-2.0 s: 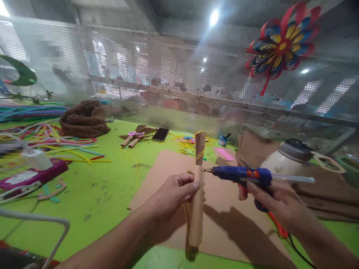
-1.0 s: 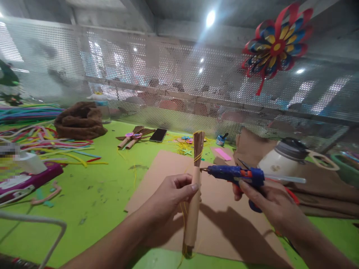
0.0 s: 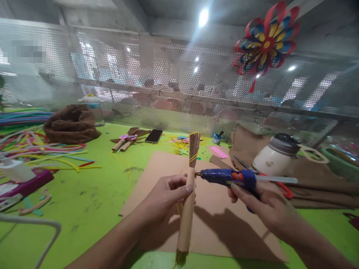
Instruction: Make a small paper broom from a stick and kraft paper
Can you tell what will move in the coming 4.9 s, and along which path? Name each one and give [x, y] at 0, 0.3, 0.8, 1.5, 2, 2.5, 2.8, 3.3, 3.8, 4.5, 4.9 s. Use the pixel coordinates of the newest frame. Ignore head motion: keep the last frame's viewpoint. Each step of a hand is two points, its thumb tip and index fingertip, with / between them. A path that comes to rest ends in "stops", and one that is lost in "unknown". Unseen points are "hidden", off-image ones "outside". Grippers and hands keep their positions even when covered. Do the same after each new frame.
blue hot glue gun: [233, 178] [237, 176] [236, 171] [235, 173] [234, 172] [235, 173] [234, 177] [236, 174] [234, 184] [235, 187] [234, 179]
left hand: [196, 187]/[195, 191] [195, 185]/[194, 188] [195, 185]/[195, 187] [194, 183]/[195, 186] [195, 185]/[195, 186] [193, 183]/[194, 187] [192, 181]/[192, 182] [192, 184]/[195, 180] [189, 179]/[192, 177] [187, 179]/[191, 177] [188, 181]/[192, 179]
right hand: [233, 189]/[235, 200] [237, 188]/[235, 196] [238, 178]/[234, 195] [235, 181]/[230, 194] [235, 179]/[230, 193] [233, 180]/[228, 193] [235, 185]/[235, 203] [236, 181]/[236, 199] [235, 194]/[237, 211] [236, 199]/[240, 210] [235, 191]/[236, 204]

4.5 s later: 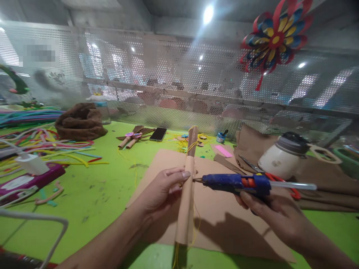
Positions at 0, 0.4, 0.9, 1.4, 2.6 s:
blue hot glue gun: [240, 184] [239, 176] [239, 191] [240, 189] hidden
right hand: [241, 196]/[245, 208] [240, 187]/[241, 201] [239, 204]/[240, 211] [240, 203]/[240, 209] unknown

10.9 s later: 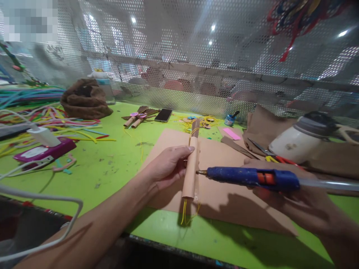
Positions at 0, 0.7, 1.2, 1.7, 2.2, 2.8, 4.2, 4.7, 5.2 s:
blue hot glue gun: hidden [249, 168] [253, 179] [242, 157] [226, 148] [227, 151] stops
kraft paper broom with yellow string: [191, 162] [193, 168] [192, 167] [195, 171] [191, 151] [179, 144] [197, 187] [195, 186] [196, 184]
left hand: [195, 152]/[195, 154] [198, 153]/[199, 157] [198, 153]/[198, 156] [203, 157]/[204, 160] [199, 149]/[197, 150] [189, 149]/[187, 149] [201, 190]/[199, 196] [202, 187]/[197, 193] [203, 184]/[198, 190]

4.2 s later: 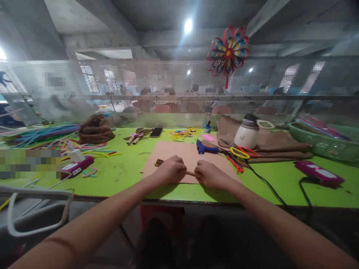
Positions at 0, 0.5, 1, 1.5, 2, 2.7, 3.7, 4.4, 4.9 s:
right hand: [198, 175]/[199, 179] [198, 176]/[196, 176] [196, 179]/[195, 177] [196, 178]/[194, 178] [186, 178]/[184, 172] [183, 185]/[183, 172] [183, 185]/[184, 172] [192, 190]/[192, 173] [192, 190]/[192, 173]

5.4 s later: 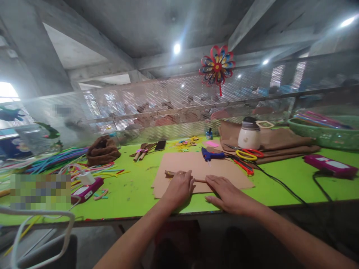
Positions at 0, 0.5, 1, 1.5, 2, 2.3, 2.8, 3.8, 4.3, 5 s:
kraft paper broom with yellow string: [190, 179] [190, 179] [188, 179] [187, 177] [181, 153] [178, 151] [180, 151] [179, 151] [181, 155] [185, 153]
left hand: [194, 181]/[193, 177] [194, 182]/[192, 182] [193, 182]/[191, 182] [191, 177]/[192, 171] [185, 157]/[186, 162] [184, 148]/[184, 153] [178, 147]/[180, 142] [181, 151]/[183, 152] [183, 151]/[185, 150] [187, 154]/[190, 156]
right hand: [207, 199]/[204, 181] [207, 198]/[204, 181] [206, 184]/[209, 187] [204, 182]/[205, 182] [195, 164]/[192, 164] [188, 159]/[186, 159] [183, 159]/[186, 167] [185, 169]/[189, 174] [184, 169]/[184, 173] [187, 137]/[192, 142]

